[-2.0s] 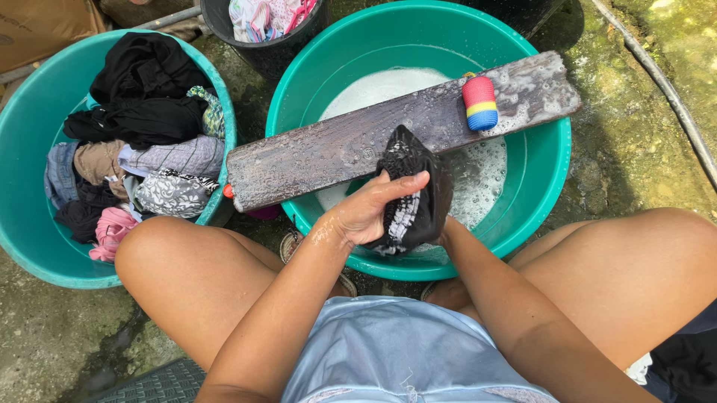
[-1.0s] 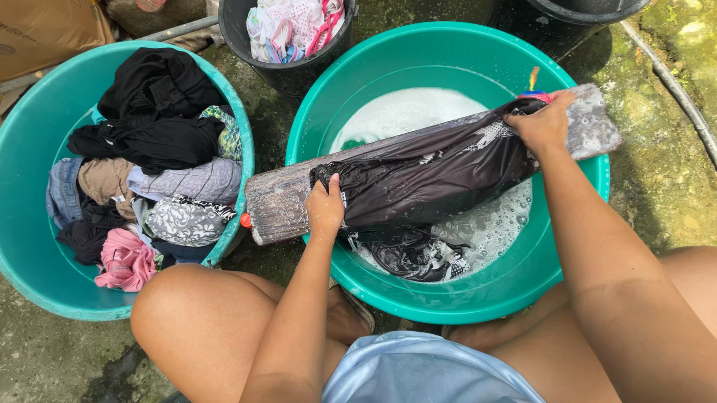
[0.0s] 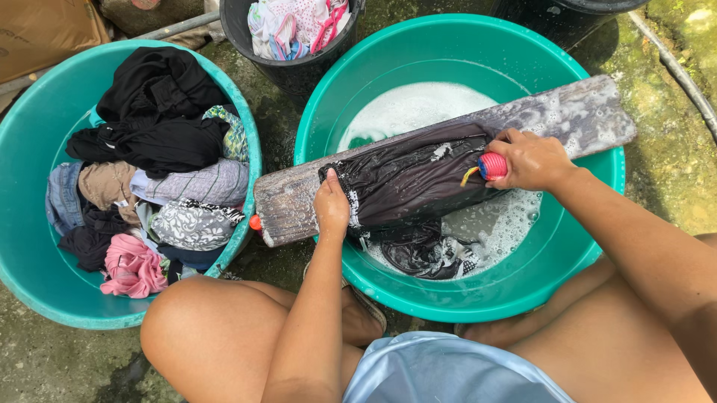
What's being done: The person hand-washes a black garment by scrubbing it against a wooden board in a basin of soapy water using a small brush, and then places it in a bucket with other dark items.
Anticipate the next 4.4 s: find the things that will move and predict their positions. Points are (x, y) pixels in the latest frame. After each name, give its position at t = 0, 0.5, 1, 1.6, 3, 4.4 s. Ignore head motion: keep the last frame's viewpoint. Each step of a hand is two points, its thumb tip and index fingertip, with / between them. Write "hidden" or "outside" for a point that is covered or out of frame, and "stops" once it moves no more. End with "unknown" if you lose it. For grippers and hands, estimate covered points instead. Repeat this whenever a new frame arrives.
black shorts with white print: (412, 185) (419, 180) (453, 162) (449, 153) (452, 161) (440, 165)
red, yellow and blue scrubber: (493, 167) (454, 89) (432, 118) (404, 161) (401, 150) (418, 236)
left hand: (330, 170)/(340, 186) (342, 172)/(342, 172) (341, 173)/(333, 180) (340, 171)/(334, 175) (335, 171)/(328, 171) (310, 164)/(330, 167)
right hand: (490, 188)/(488, 153) (437, 105)/(470, 68) (416, 134)/(419, 123) (393, 183)/(385, 166) (393, 174)/(408, 144) (420, 231)/(385, 239)

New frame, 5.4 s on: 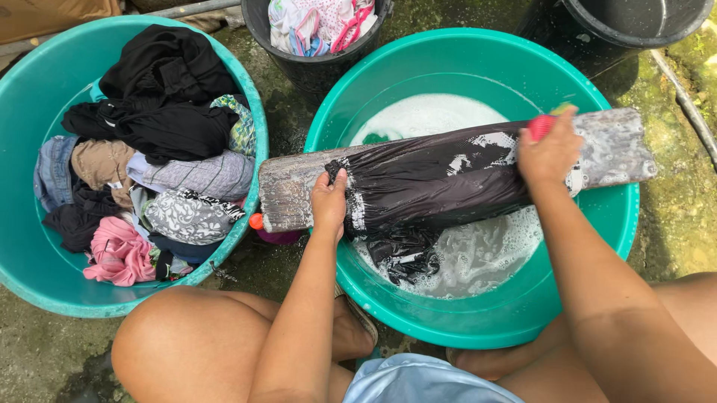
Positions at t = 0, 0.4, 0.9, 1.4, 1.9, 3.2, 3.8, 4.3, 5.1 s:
black shorts with white print: (439, 179) (458, 180) (468, 178) (455, 180) (448, 182) (453, 177) (472, 168) (465, 167) (439, 174)
red, yellow and blue scrubber: (542, 130) (352, 148) (352, 158) (403, 198) (552, 194) (413, 251) (428, 141) (412, 179) (542, 158)
left hand: (343, 171)/(344, 168) (340, 171)/(348, 169) (339, 174)/(341, 170) (334, 170)/(339, 168) (392, 218)/(372, 210) (345, 177)/(349, 186) (347, 173)/(348, 185) (345, 169)/(344, 180) outside
right hand: (518, 130)/(568, 101) (348, 160)/(362, 119) (356, 174)/(349, 141) (405, 202)/(404, 174) (532, 189)/(552, 183) (422, 234)/(383, 238) (428, 136)/(430, 136) (402, 191)/(402, 181) outside

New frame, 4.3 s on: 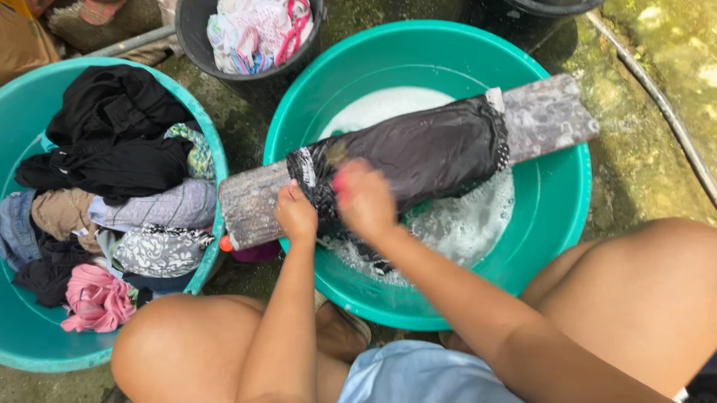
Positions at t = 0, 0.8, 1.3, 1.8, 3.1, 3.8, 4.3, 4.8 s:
black shorts with white print: (409, 159) (383, 177) stops
red, yellow and blue scrubber: (345, 184) (479, 149) stops
left hand: (291, 183)/(294, 194) outside (715, 340)/(705, 317) (708, 336)/(696, 312) (707, 220)/(706, 199) (704, 402)/outside outside outside
right hand: (345, 195)/(343, 186) outside (588, 373)/(632, 351) (660, 353)/(687, 356) outside outside (702, 376)/outside outside

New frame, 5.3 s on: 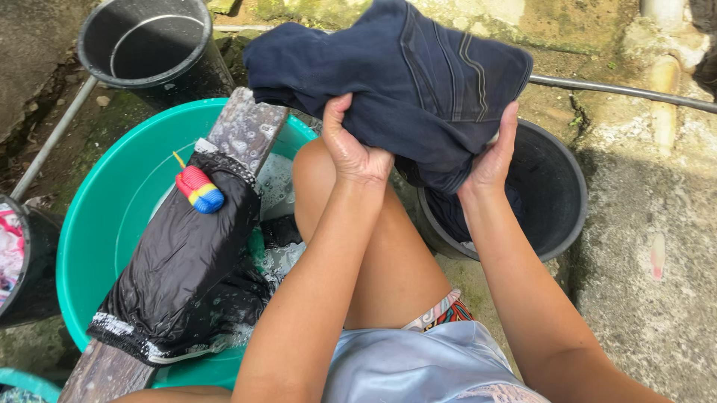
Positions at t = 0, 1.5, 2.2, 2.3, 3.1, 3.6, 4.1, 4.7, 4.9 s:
dark blue jeans: (392, 90) (139, 211) stops
white sock: hidden (171, 90) (485, 256) (480, 250) (435, 161) (439, 154) (438, 159) (448, 157) (446, 161)
stained white sock: (478, 228) (478, 228) (478, 228) (463, 243) (432, 111) (426, 105) (424, 106) (432, 109) (436, 115)
navy blue garment: (454, 210) (454, 210) (454, 210) (454, 210) (463, 220) (502, 195) (465, 221) stops
left hand: (345, 95)/(358, 74) (214, 129)/(230, 111) (446, 175)/(426, 159) (444, 178)/(423, 162) (424, 164)/(415, 150) (427, 159)/(418, 147) (423, 166)/(419, 152) (432, 166)/(427, 150) (433, 167)/(428, 152)
right hand: (517, 103)/(474, 82) (223, 47)/(224, 51) (470, 261)/(483, 249) (469, 255)/(476, 249) (443, 231)/(452, 198) (529, 186)/(535, 153) (452, 188)/(465, 168) (421, 190)/(427, 188) (421, 223)/(414, 216)

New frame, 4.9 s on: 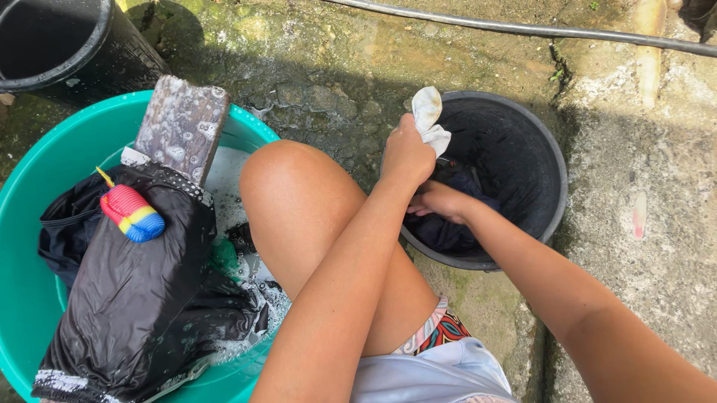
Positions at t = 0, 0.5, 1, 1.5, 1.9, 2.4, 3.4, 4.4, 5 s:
black shorts with white print: (132, 285) (132, 285) (132, 285) (132, 285) (132, 285) (132, 285) (132, 285) (167, 247) (165, 251)
red, yellow and blue scrubber: (132, 213) (132, 213) (132, 213) (132, 213) (132, 213) (132, 213) (132, 213) (332, 244) (119, 251)
white sock: (436, 139) (441, 138) (435, 136) (430, 119) (425, 127) (445, 136) (461, 249) hidden hidden
stained white sock: (427, 107) (432, 106) (425, 104) (413, 97) (414, 104) (450, 111) (454, 210) hidden hidden
navy blue garment: (454, 213) (448, 223) (459, 200) (499, 139) (442, 168) (429, 215) (429, 215) hidden hidden
left hand: (421, 144)/(415, 125) (424, 146)/(415, 127) (422, 143)/(411, 123) (416, 136)/(402, 117) (415, 139)/(404, 121) (445, 150)/(438, 122) (178, 179)/(183, 160) (122, 337)/(131, 343) (130, 332)/(130, 340)
right hand: (409, 201)/(402, 193) (421, 198)/(445, 197) (475, 167)/(466, 180) (541, 118)/(507, 119) (409, 176)/(451, 176) (471, 112)/(442, 110) (191, 178)/(181, 168) (327, 254)/(336, 244) (164, 251)/(159, 247)

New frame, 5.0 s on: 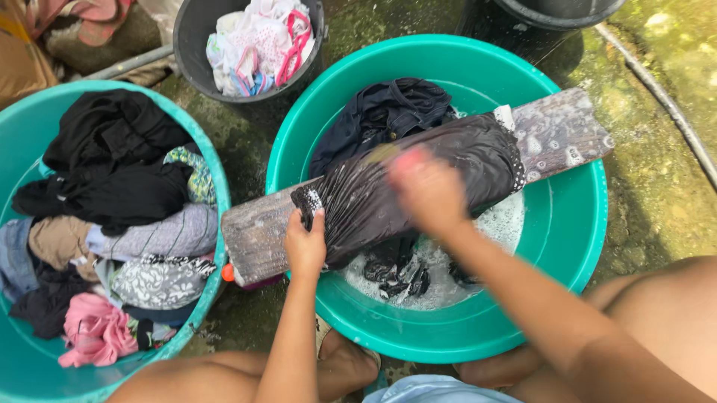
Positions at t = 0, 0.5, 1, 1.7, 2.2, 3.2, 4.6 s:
black shorts with white print: (406, 188) (398, 191) (406, 190) (418, 193) (395, 206) (400, 181) (376, 156)
red, yellow and blue scrubber: (409, 166) (447, 124) (515, 156) (504, 201) (380, 160) (492, 231) (421, 135)
left hand: (319, 211)/(302, 211) (310, 209)/(306, 215) (306, 209)/(299, 212) (376, 254)/(375, 250) (301, 218)/(300, 218) (308, 192)/(312, 196) (326, 140)/(301, 141)
right hand: (411, 190)/(410, 182) (430, 121)/(438, 122) (489, 159)/(494, 138) (484, 202)/(498, 192) (373, 176)/(400, 133) (489, 237)/(486, 216) (408, 145)/(423, 117)

